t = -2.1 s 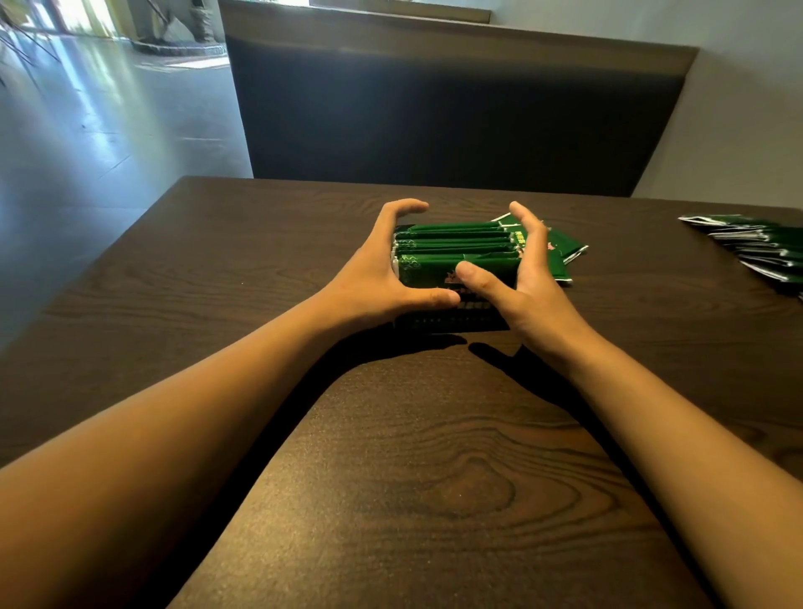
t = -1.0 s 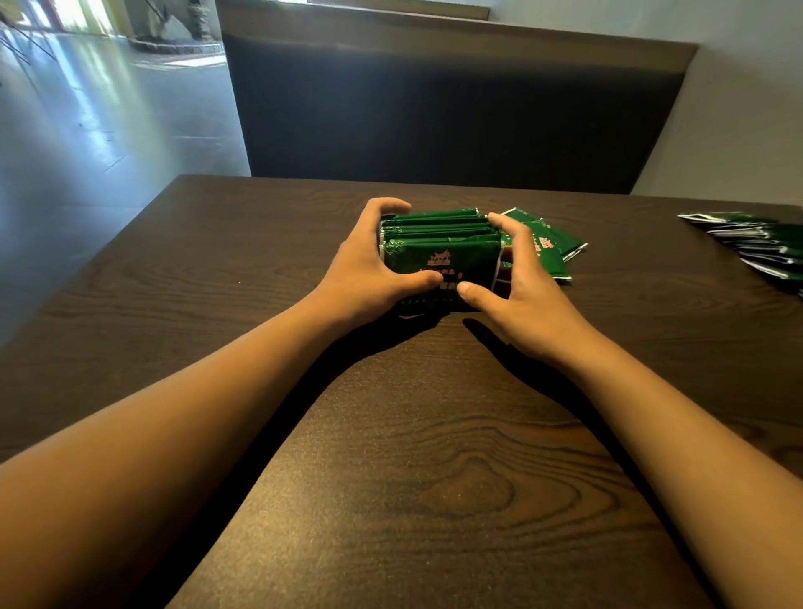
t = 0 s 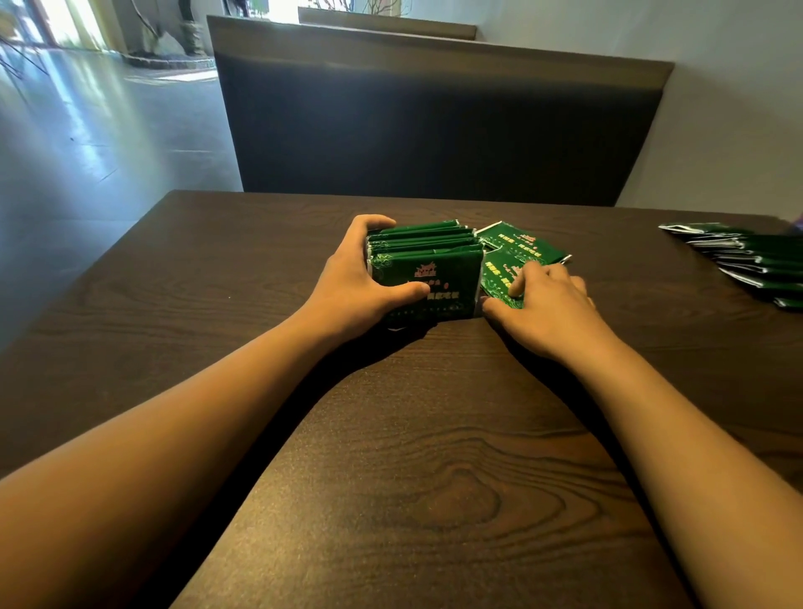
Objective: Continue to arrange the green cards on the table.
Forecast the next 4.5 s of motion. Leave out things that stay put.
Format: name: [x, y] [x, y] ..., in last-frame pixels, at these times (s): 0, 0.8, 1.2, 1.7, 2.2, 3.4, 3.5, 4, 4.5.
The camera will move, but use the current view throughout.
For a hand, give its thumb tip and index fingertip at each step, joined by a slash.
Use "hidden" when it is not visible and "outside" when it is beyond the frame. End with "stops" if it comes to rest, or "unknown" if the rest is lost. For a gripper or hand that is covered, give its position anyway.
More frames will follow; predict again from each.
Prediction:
green packet: [508, 274] [516, 266] [518, 248] [477, 265] [441, 292] hidden hidden hidden hidden
green packet: [524, 245] [524, 245] [524, 245] [524, 245] [524, 245] [524, 245] [524, 245] [568, 247] [565, 267]
left hand: [424, 287]/[398, 226] [423, 286]/[397, 225] [421, 286]/[394, 224] [433, 292]/[401, 226] [438, 297]/[403, 225] [428, 294]/[402, 224] stops
right hand: [481, 302]/[510, 295] [503, 294]/[536, 238] [541, 252]/[528, 249] [502, 272]/[508, 246] [464, 289]/[469, 261] [490, 290]/[499, 258] [491, 288]/[510, 251] [494, 284]/[528, 269] [500, 292]/[545, 248]

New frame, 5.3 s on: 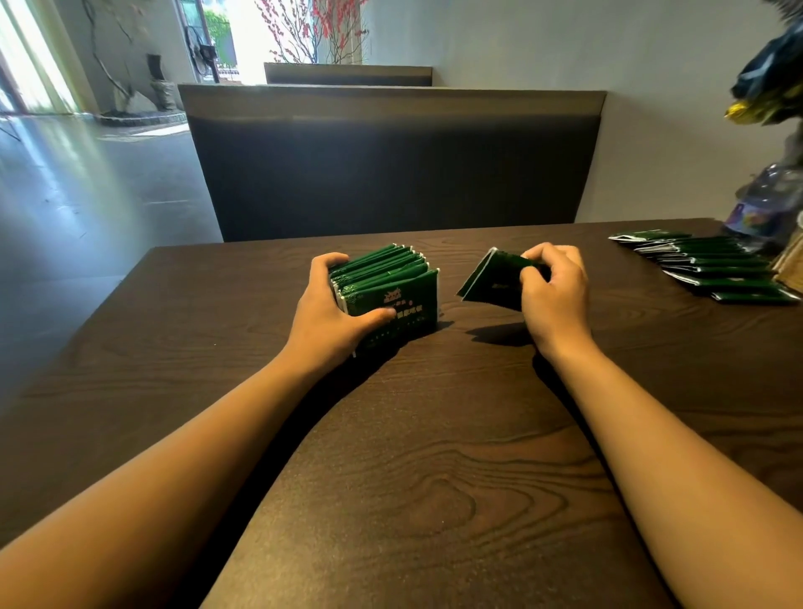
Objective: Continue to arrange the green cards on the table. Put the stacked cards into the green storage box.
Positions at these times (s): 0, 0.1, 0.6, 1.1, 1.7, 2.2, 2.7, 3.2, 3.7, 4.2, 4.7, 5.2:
stack of green packets: [386, 295] [389, 296] [402, 301] [426, 325] [409, 334] [51, 548] hidden hidden hidden hidden hidden hidden
green packet: [501, 280] [486, 288] [412, 326] hidden hidden hidden hidden hidden hidden hidden hidden hidden
left hand: [389, 315]/[353, 257] [393, 317]/[354, 256] [399, 332]/[371, 254] [420, 359]/[387, 252] [400, 362]/[373, 273] [112, 540]/[76, 398] unknown
right hand: [528, 267]/[519, 267] [508, 275]/[501, 272] [420, 294]/[454, 233] [455, 274]/[445, 252] [416, 365]/[434, 261] [136, 541]/[189, 350] unknown

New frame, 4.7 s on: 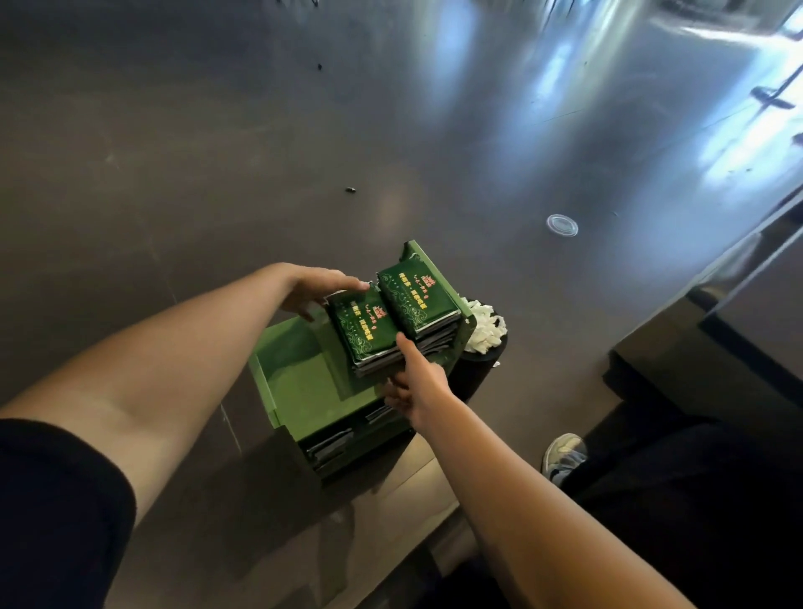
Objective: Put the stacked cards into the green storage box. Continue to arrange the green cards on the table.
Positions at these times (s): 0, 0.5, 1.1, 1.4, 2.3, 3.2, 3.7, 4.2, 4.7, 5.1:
left hand: [367, 288]/[358, 294] [481, 142]/[462, 153] outside outside unknown
right hand: [391, 327]/[397, 364] [544, 288]/[529, 301] outside outside unknown

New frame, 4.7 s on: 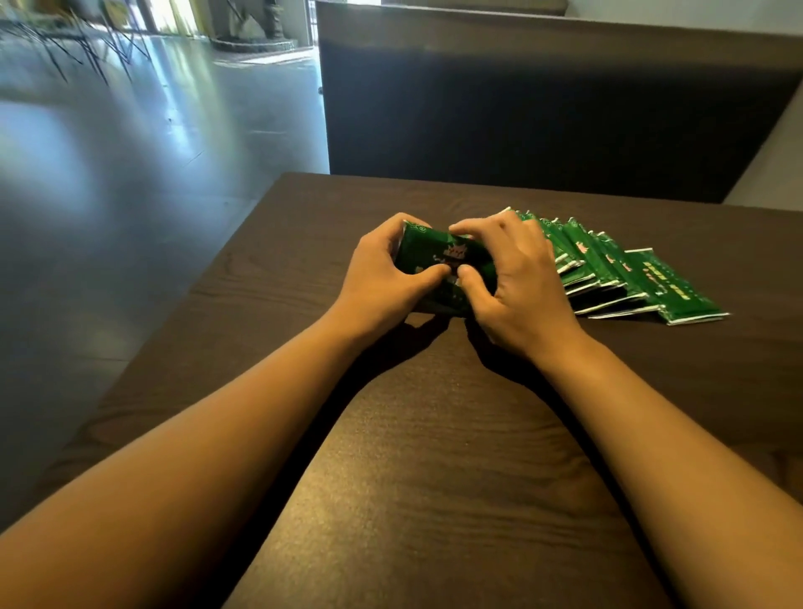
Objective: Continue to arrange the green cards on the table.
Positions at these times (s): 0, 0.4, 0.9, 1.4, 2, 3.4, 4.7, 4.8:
small stack of green packets: [447, 265] [415, 247] [427, 261] [425, 259] [410, 261] [421, 259] [429, 252] [429, 251]
green packet: hidden [496, 252] [503, 255] [514, 243] [469, 272] hidden hidden hidden
green packet: hidden hidden hidden hidden hidden [506, 245] [438, 273] [438, 272]
left hand: [443, 268]/[431, 243] [411, 248]/[395, 226] [416, 257]/[403, 228] [409, 260]/[403, 228] [401, 226]/[409, 232] [410, 256]/[391, 217] [433, 269]/[415, 216] [429, 269]/[415, 218]
right hand: [465, 265]/[458, 231] [496, 276]/[510, 246] [490, 273]/[516, 244] [531, 259]/[545, 196] [498, 259]/[499, 239] [518, 265]/[534, 208] [462, 289]/[453, 223] [459, 282]/[453, 223]

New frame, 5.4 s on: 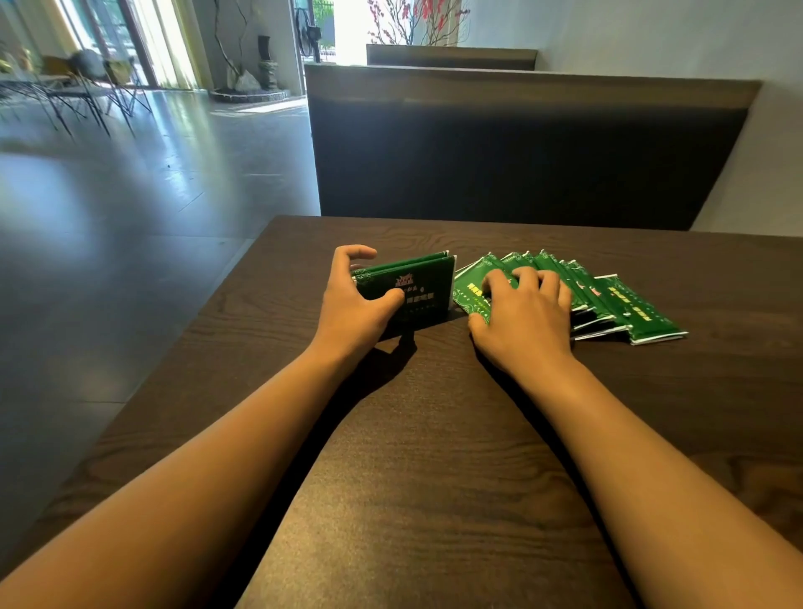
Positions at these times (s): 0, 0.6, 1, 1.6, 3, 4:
green packet: [483, 286] [505, 254] [446, 287] [422, 306] hidden hidden
green packet: hidden hidden hidden [521, 282] [522, 234] [425, 310]
left hand: [405, 292]/[379, 253] [393, 293]/[378, 256] [395, 265]/[388, 257] [405, 300]/[392, 255] [380, 257]/[378, 257] [412, 302]/[396, 257]
right hand: [473, 312]/[492, 286] [504, 269]/[531, 234] [471, 282]/[477, 261] [445, 296]/[442, 250] [548, 252]/[559, 240] [450, 298]/[442, 250]

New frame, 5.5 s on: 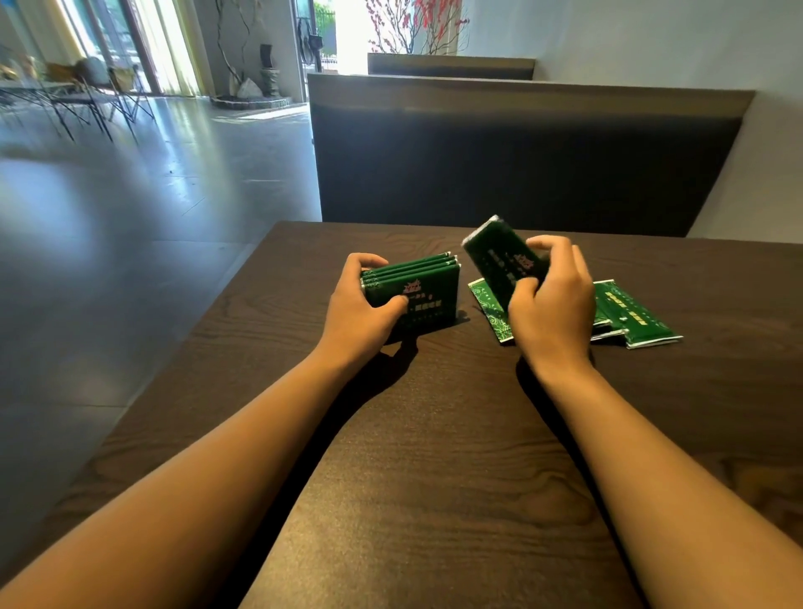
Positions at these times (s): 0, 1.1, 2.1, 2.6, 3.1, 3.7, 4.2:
green packet: [494, 309] [499, 289] [506, 271] [442, 314] [432, 312] hidden hidden
green packet: hidden hidden hidden [545, 298] [545, 298] [520, 290] [499, 299]
left hand: [406, 297]/[389, 267] [410, 305]/[396, 275] [408, 306]/[393, 275] [408, 282]/[396, 269] [432, 317]/[402, 264] [416, 309]/[392, 269] [415, 308]/[392, 269]
right hand: [538, 278]/[534, 247] [484, 291]/[494, 257] [522, 286]/[527, 249] [469, 299]/[466, 286] [442, 321]/[432, 264] [490, 315]/[511, 270] [474, 322]/[491, 265]

